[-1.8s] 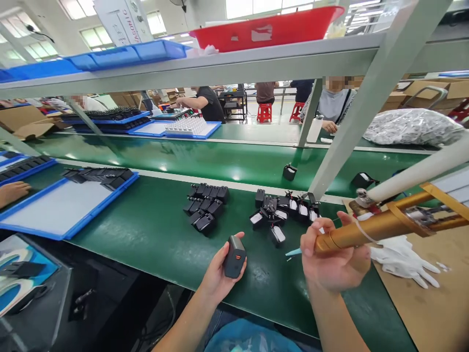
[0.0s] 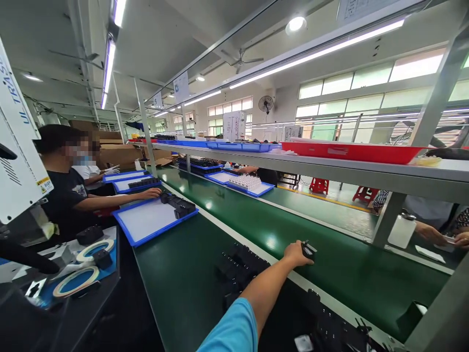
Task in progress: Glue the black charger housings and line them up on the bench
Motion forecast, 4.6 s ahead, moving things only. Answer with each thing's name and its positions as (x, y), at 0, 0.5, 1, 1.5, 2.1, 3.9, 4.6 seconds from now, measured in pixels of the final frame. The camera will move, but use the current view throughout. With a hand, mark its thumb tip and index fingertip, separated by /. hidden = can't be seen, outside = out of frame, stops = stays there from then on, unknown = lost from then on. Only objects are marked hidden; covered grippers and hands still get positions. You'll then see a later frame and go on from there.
black charger housing: hidden hidden (207, 317) (207, 317) (236, 308) (232, 292) (232, 292)
black charger housing: (309, 250) (319, 277) outside outside outside outside outside
black charger housing: (413, 318) (413, 318) (413, 318) (413, 318) (413, 318) outside outside
left hand: (315, 265)/(304, 246) (323, 301)/(320, 258) outside (197, 329)/(205, 304) (236, 310)/(243, 299) outside/(289, 323) outside

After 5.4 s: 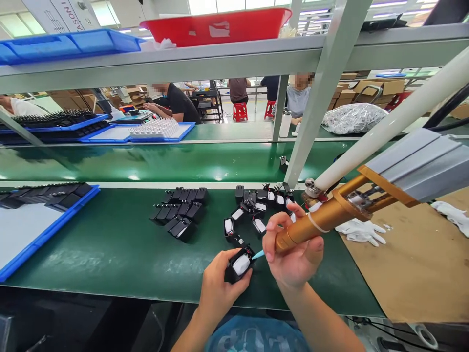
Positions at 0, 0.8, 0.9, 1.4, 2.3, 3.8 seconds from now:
gold glue dispenser with blue nozzle: (333, 212) (327, 209) (324, 209) (323, 209) (337, 205) (336, 209)
black charger housing: (240, 265) (247, 263) (249, 262) (248, 260) (227, 278) (167, 269)
left hand: (245, 268)/(241, 254) (252, 266)/(248, 250) (255, 266)/(251, 249) (254, 265)/(249, 245) (232, 280)/(237, 265) (162, 257)/(171, 248)
right hand: (321, 235)/(291, 209) (315, 231)/(286, 207) (314, 231)/(284, 208) (318, 233)/(285, 207) (331, 227)/(301, 201) (341, 228)/(310, 200)

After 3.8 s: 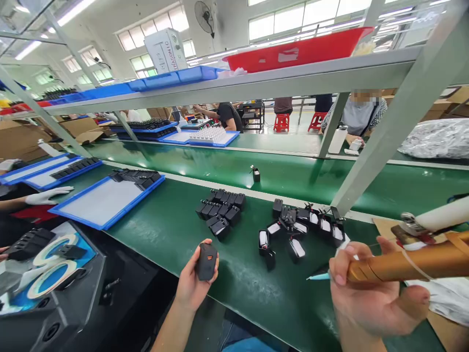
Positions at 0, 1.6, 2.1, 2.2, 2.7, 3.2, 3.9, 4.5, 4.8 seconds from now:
gold glue dispenser with blue nozzle: (425, 262) (405, 265) (419, 262) (423, 261) (440, 258) (429, 254) (431, 262) (433, 271) (435, 272)
black charger housing: (207, 261) (208, 225) stops
black charger housing: (256, 175) (256, 175) (225, 163) (224, 163) (232, 179) (259, 280) (261, 287) stops
left hand: (205, 248)/(212, 243) (203, 200)/(201, 195) (229, 164)/(225, 163) (229, 163)/(225, 162) (234, 188)/(235, 169) (257, 281)/(257, 254) (248, 274)/(256, 268) (250, 276)/(245, 253) (252, 268)/(252, 258)
right hand: (434, 291)/(379, 239) (428, 283)/(379, 238) unknown

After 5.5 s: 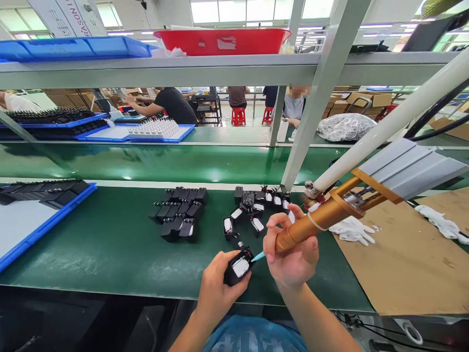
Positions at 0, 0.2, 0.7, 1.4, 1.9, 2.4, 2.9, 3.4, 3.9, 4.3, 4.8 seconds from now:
gold glue dispenser with blue nozzle: (328, 213) (327, 214) (326, 212) (323, 211) (329, 203) (333, 203) stops
black charger housing: (239, 267) (242, 269) (242, 266) (251, 260) (230, 267) (236, 262) (240, 265) (236, 264) (236, 263) (226, 258) (224, 262)
left hand: (245, 271)/(242, 257) (247, 273)/(244, 258) (248, 268)/(244, 253) (257, 265)/(254, 250) (234, 271)/(233, 251) (237, 267)/(247, 251) (239, 268)/(249, 257) (240, 275)/(244, 263) (235, 257)/(236, 249) (219, 241)/(226, 237) (215, 247)/(224, 242)
right hand: (315, 234)/(291, 209) (315, 234)/(292, 222) (314, 233)/(290, 207) (312, 233)/(286, 210) (321, 223)/(296, 201) (323, 220)/(301, 200) (329, 221)/(306, 202) stops

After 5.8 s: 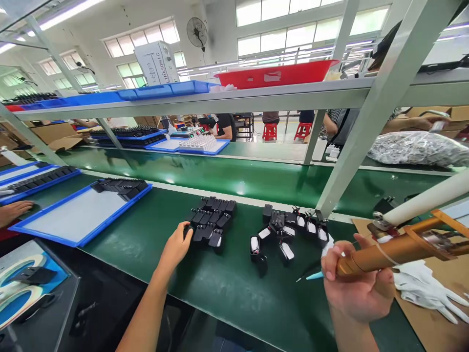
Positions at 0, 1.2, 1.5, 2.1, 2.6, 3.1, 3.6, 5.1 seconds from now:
gold glue dispenser with blue nozzle: (396, 251) (396, 249) (384, 247) (377, 252) (380, 252) (376, 251) (378, 245) (400, 243)
black charger housing: (254, 244) (250, 278) (250, 278) (265, 284) (267, 286) (281, 287) (270, 280) (272, 283)
left hand: (190, 229)/(189, 223) (258, 285)/(255, 250) (258, 286)/(259, 266) (275, 292)/(271, 272) (274, 293)/(274, 271) (289, 296)/(288, 274) (274, 290)/(277, 272) (277, 283)/(280, 273)
right hand: (389, 269)/(355, 237) (384, 267)/(354, 237) (376, 265)/(345, 234) (364, 272)/(329, 241) (367, 273)/(335, 236) (362, 272)/(330, 248) (372, 266)/(337, 231) (395, 269)/(354, 228)

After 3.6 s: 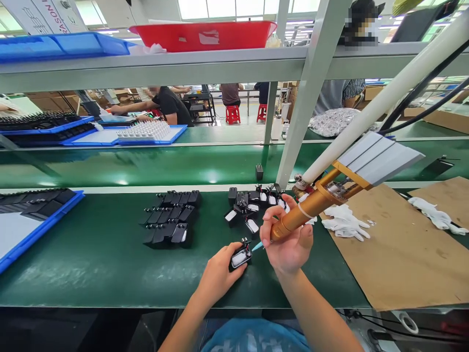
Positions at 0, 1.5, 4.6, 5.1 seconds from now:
gold glue dispenser with blue nozzle: (314, 203) (330, 198) (321, 202) (321, 202)
right hand: (310, 222)/(285, 199) (326, 219)/(300, 194) (321, 214)/(304, 193) (321, 215)/(303, 192)

